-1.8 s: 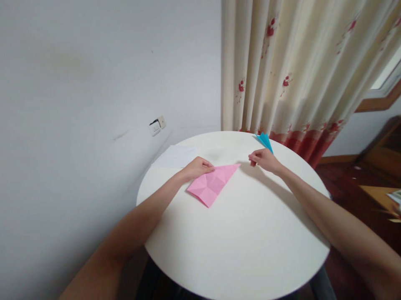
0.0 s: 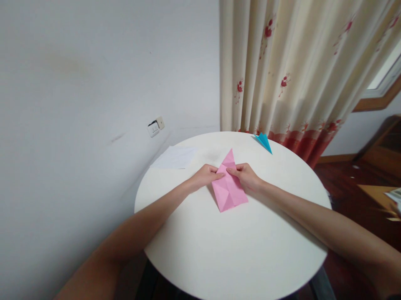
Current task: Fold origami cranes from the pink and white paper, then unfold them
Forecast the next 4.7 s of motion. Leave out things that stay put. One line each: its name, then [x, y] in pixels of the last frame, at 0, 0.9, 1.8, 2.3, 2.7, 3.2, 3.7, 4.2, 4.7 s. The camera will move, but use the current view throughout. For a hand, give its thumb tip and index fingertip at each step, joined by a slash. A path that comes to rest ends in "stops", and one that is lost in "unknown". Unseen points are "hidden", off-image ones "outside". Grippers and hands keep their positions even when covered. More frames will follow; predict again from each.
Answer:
pink origami paper: [229, 187] [230, 201] [230, 200] [229, 200] [229, 179] [222, 180] [223, 181] [222, 191] [219, 193]
left hand: [227, 175]/[227, 177] [218, 160]/[220, 162] [224, 171]/[223, 173] [211, 155]/[215, 158] [224, 169]/[225, 175] [223, 169]/[224, 172] [223, 168]/[223, 174] [226, 179]/[221, 185] [223, 176]/[221, 179]
right hand: [227, 170]/[226, 174] [221, 184]/[226, 190] [223, 183]/[226, 188] [223, 182]/[226, 188] [230, 164]/[230, 170] [227, 170]/[228, 173] [239, 157]/[238, 163] [244, 151]/[240, 158] [229, 182]/[235, 186]

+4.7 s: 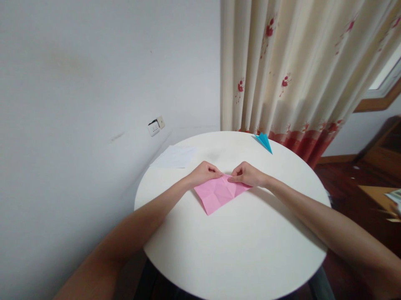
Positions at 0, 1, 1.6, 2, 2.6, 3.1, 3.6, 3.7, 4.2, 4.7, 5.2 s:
pink origami paper: [219, 192] [217, 190] [222, 187] [225, 179] [231, 177] [227, 180] [227, 182] [226, 183] [233, 179] [237, 173] [229, 186]
left hand: [224, 175]/[222, 178] [219, 174]/[217, 177] [217, 175]/[214, 178] [217, 170]/[219, 167] [224, 170]/[230, 170] [228, 175]/[222, 183] [229, 176]/[220, 183] [229, 176]/[219, 183] [227, 179]/[222, 190] [217, 178]/[217, 183] [230, 178]/[222, 186]
right hand: [229, 180]/[235, 185] [239, 166]/[240, 174] [226, 177]/[239, 182] [229, 171]/[234, 178] [231, 166]/[234, 174] [228, 169]/[230, 177] [227, 169]/[228, 177] [226, 170]/[226, 176] [231, 166]/[236, 173] [238, 160]/[242, 167] [227, 172]/[230, 177]

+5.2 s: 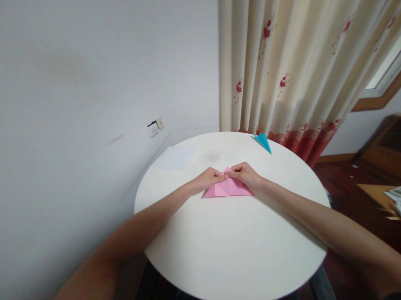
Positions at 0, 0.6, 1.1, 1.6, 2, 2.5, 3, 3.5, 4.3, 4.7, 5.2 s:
pink origami paper: [228, 187] [228, 189] [228, 187] [235, 179] [239, 174] [242, 170] [241, 172] [234, 182] [228, 189] stops
left hand: [229, 178]/[221, 186] [230, 180]/[220, 187] [229, 179]/[221, 186] [223, 179]/[221, 187] [220, 175]/[218, 183] [219, 171]/[219, 160] [223, 169]/[223, 165] [222, 169]/[224, 174] [232, 184]/[221, 190] [229, 181]/[221, 186] [231, 181]/[222, 188]
right hand: [226, 173]/[229, 178] [225, 171]/[226, 173] [224, 172]/[227, 177] [232, 166]/[235, 171] [237, 162]/[240, 166] [242, 160]/[244, 162] [239, 164]/[238, 165] [231, 168]/[234, 172] [227, 167]/[229, 172] [226, 169]/[227, 176] [225, 174]/[227, 177]

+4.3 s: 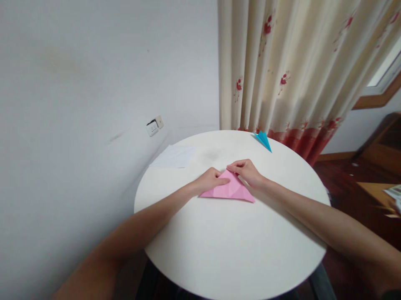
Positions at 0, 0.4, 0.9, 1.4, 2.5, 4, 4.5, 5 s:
pink origami paper: [229, 187] [227, 186] [228, 188] [237, 175] [239, 173] [228, 186] [223, 185] [213, 168]
left hand: [232, 183]/[221, 189] [230, 180]/[221, 185] [232, 180]/[222, 187] [227, 176]/[225, 186] [222, 174]/[219, 182] [227, 177]/[220, 184] [223, 168]/[223, 172] [207, 156]/[208, 157]
right hand: [228, 166]/[230, 170] [227, 168]/[228, 174] [225, 173]/[227, 176] [237, 161]/[239, 165] [240, 159]/[242, 163] [228, 165]/[230, 175] [226, 172]/[230, 179] [238, 163]/[241, 171]

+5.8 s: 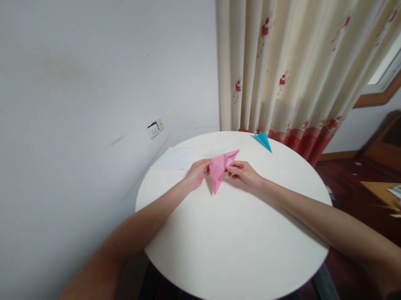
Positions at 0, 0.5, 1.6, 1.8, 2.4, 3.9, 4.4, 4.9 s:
pink origami paper: [220, 168] [220, 171] [227, 169] [226, 171] [225, 171] [221, 179] [222, 179] [221, 172]
left hand: [213, 161]/[213, 162] [216, 163]/[214, 164] [231, 177]/[221, 158] [225, 174]/[220, 157] [221, 165]/[224, 166] [221, 166]/[222, 172] [226, 174]/[224, 176] [223, 168]/[221, 167]
right hand: [228, 168]/[226, 170] [225, 169]/[226, 175] [229, 170]/[229, 174] [228, 170]/[227, 173] [235, 168]/[225, 164] [227, 174]/[231, 177] [226, 174]/[231, 177] [229, 162]/[229, 167]

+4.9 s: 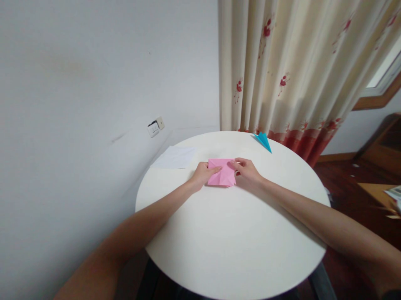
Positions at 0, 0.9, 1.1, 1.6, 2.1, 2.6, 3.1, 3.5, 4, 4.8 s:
pink origami paper: [221, 172] [223, 182] [225, 187] [222, 177] [222, 181] [221, 175] [220, 173] [226, 168] [228, 170] [229, 190]
left hand: [224, 168]/[222, 167] [222, 175]/[222, 175] [225, 180]/[223, 184] [222, 166]/[222, 172] [227, 175]/[224, 175] [223, 168]/[223, 170] [222, 166]/[221, 171] [224, 171]/[225, 176] [222, 173]/[222, 177] [228, 180]/[224, 187]
right hand: [230, 163]/[229, 167] [228, 171]/[232, 175] [227, 172]/[230, 175] [228, 170]/[233, 178] [227, 172]/[232, 179] [228, 167]/[232, 175] [235, 158]/[232, 170] [232, 164]/[235, 169] [234, 166]/[232, 160] [227, 172]/[229, 177]

